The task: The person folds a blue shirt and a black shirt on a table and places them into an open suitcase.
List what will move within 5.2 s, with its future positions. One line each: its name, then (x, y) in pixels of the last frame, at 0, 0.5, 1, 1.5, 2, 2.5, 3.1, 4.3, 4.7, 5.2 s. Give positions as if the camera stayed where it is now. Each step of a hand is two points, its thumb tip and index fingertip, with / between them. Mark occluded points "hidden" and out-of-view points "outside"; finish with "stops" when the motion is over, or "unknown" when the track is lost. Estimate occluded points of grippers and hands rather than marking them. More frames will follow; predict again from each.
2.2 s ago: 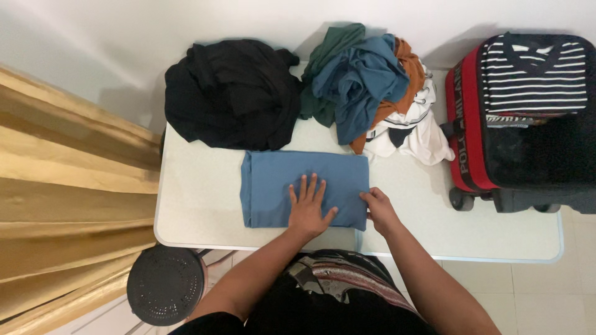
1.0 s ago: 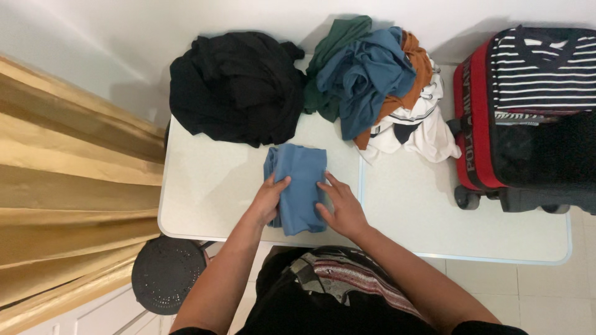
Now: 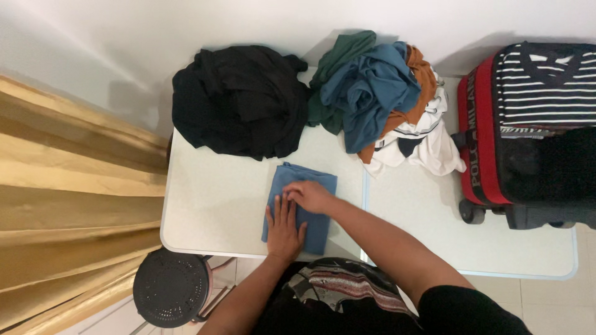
light blue t-shirt: (301, 208) (303, 206) (322, 193) (328, 185) (334, 185) (346, 198) (347, 194) (367, 200) (382, 205) outside
left hand: (305, 223)/(290, 199) (307, 221)/(295, 195) (322, 199)/(319, 176) (325, 227)/(326, 231) (301, 173)/(295, 172) (311, 190)/(298, 188) (313, 182)/(301, 176) (354, 218)/(352, 222) (317, 201)/(320, 203) (290, 197)/(298, 204)
right hand: (293, 195)/(287, 188) (327, 198)/(339, 200) (334, 193)/(327, 191) (356, 201)/(361, 190) (348, 212)/(350, 215) (379, 192)/(390, 192) (386, 186)/(393, 189) (387, 213)/(367, 214) (398, 217)/(387, 214) outside

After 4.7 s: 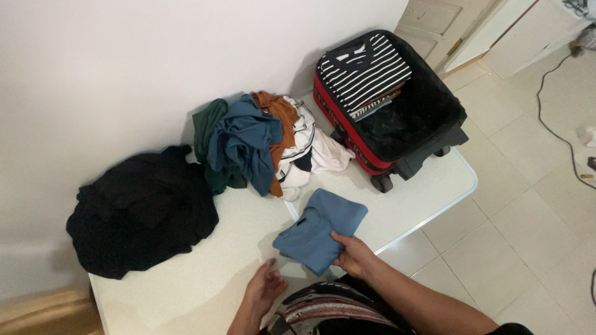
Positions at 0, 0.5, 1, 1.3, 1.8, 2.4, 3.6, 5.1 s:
light blue t-shirt: (321, 229) (378, 71) (353, 75) (349, 73) (353, 75) (366, 76) stops
black t-shirt with white print: (149, 205) (149, 205) (149, 205) (149, 205) (149, 205) (149, 205) (153, 216) (267, 224)
dark teal shirt: (245, 140) (245, 140) (245, 140) (245, 140) (245, 140) (235, 134) (250, 162) (250, 162)
left hand: (269, 262)/(275, 261) (247, 273)/(260, 274) (244, 268)/(255, 271) (246, 265)/(256, 267) (249, 257)/(254, 258) (271, 172)/(259, 151) (215, 231)/(215, 227) (129, 163)/(145, 159)
right hand: (334, 232)/(328, 234) (397, 78)/(387, 74) (364, 92)/(370, 90) (370, 87)/(397, 76) (321, 84)/(336, 63) (314, 105)/(321, 86) (301, 192)/(301, 171) (358, 169)/(353, 169)

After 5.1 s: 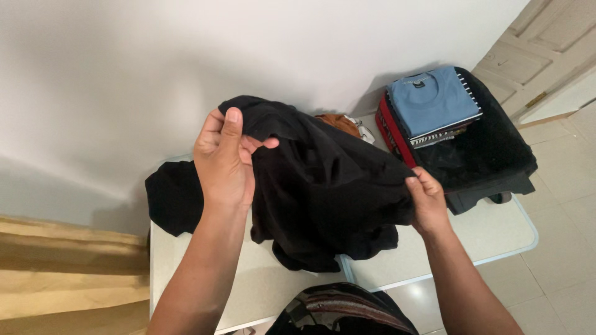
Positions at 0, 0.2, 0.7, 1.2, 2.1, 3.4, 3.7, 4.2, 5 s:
black t-shirt with white print: (321, 186) (334, 188) (346, 211) (335, 212) (344, 207) (344, 215) (346, 215) (329, 211) (323, 203)
left hand: (232, 106)/(241, 109) (237, 113)/(238, 106) (332, 237)/(321, 202) (307, 184)/(314, 180) (296, 193)/(290, 184) (336, 225)/(331, 223) (314, 191)/(315, 195) (274, 157)/(278, 166) (253, 177)/(256, 183)
right hand: (408, 176)/(402, 174) (417, 169)/(396, 168) (378, 156)/(364, 158) (341, 211)/(349, 199) (389, 152)/(379, 160) (360, 173)/(355, 173) (367, 177)/(386, 165) (339, 206)/(340, 198) (378, 174)/(381, 166)

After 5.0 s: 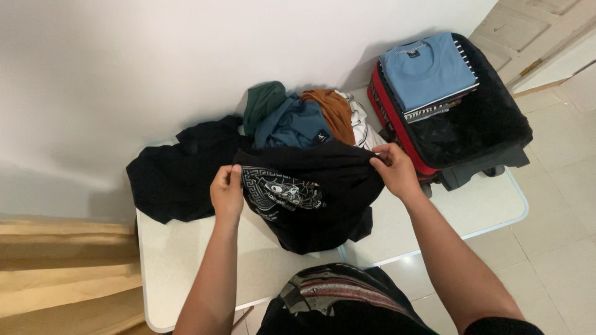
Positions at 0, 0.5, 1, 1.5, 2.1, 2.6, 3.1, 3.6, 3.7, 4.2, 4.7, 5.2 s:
black t-shirt with white print: (312, 194) (309, 197) (299, 181) (309, 193) (312, 195) (310, 196) (311, 201) (313, 201) (313, 201) (307, 201) (311, 196) (308, 206)
left hand: (238, 167)/(242, 172) (300, 203)/(296, 195) (213, 180)/(211, 179) (257, 199)/(250, 198) (307, 204)/(305, 201) (264, 158)/(272, 157) (299, 188)/(299, 185) (317, 195)/(317, 187) (305, 184)/(299, 181) (323, 202)/(318, 203) (271, 192)/(269, 193) (290, 187)/(290, 181)
right hand: (370, 159)/(373, 150) (321, 203)/(322, 185) (371, 160)/(375, 157) (339, 180)/(340, 174) (330, 224)/(328, 221) (334, 224)/(338, 212) (320, 210)/(317, 192) (327, 167)/(330, 163) (328, 164)/(336, 157) (318, 164)/(318, 172) (346, 151)/(344, 156) (318, 170)/(313, 170)

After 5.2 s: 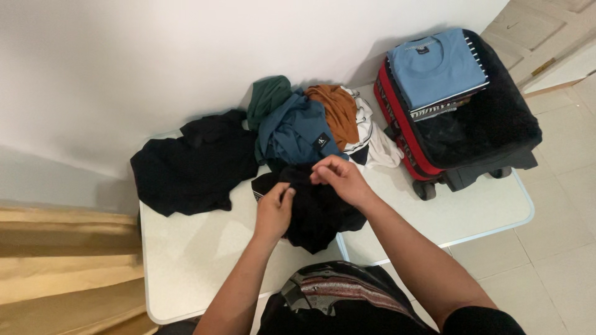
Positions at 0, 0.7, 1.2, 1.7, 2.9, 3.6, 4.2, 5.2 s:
black t-shirt with white print: (310, 207) (296, 212) (295, 219) (285, 175) (285, 189) (308, 177) (302, 176) (306, 183)
left hand: (293, 187)/(292, 181) (265, 216)/(254, 200) (304, 186)/(305, 189) (214, 128)/(217, 131) (245, 213)/(231, 206) (247, 195)/(237, 191) (243, 186)/(246, 190) (265, 216)/(265, 217)
right hand: (321, 170)/(316, 170) (313, 183)/(315, 180) (308, 207)/(311, 202) (354, 136)/(347, 141) (337, 221)/(345, 213) (413, 196)/(416, 192) (285, 182)/(287, 180) (286, 234)/(283, 224)

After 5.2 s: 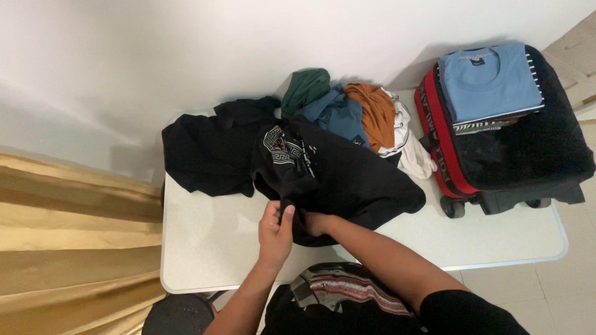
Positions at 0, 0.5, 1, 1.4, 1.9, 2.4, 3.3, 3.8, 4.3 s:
black t-shirt with white print: (331, 181) (323, 191) (325, 188) (329, 188) (331, 190) (334, 190) (331, 190) (319, 192) (299, 190)
left hand: (290, 208)/(289, 210) (245, 215)/(247, 217) (259, 206)/(251, 203) (292, 187)/(291, 179) (294, 191)/(286, 192) (295, 186)/(287, 185) (316, 200)/(319, 174) (245, 183)/(241, 174) (183, 190)/(177, 186)
right hand: (300, 228)/(298, 219) (324, 177)/(327, 181) (326, 169)/(330, 173) (309, 180)/(309, 178) (313, 181)/(319, 180) (318, 173)/(320, 172) (320, 198)/(323, 181) (390, 169)/(402, 162) (428, 171)/(429, 174)

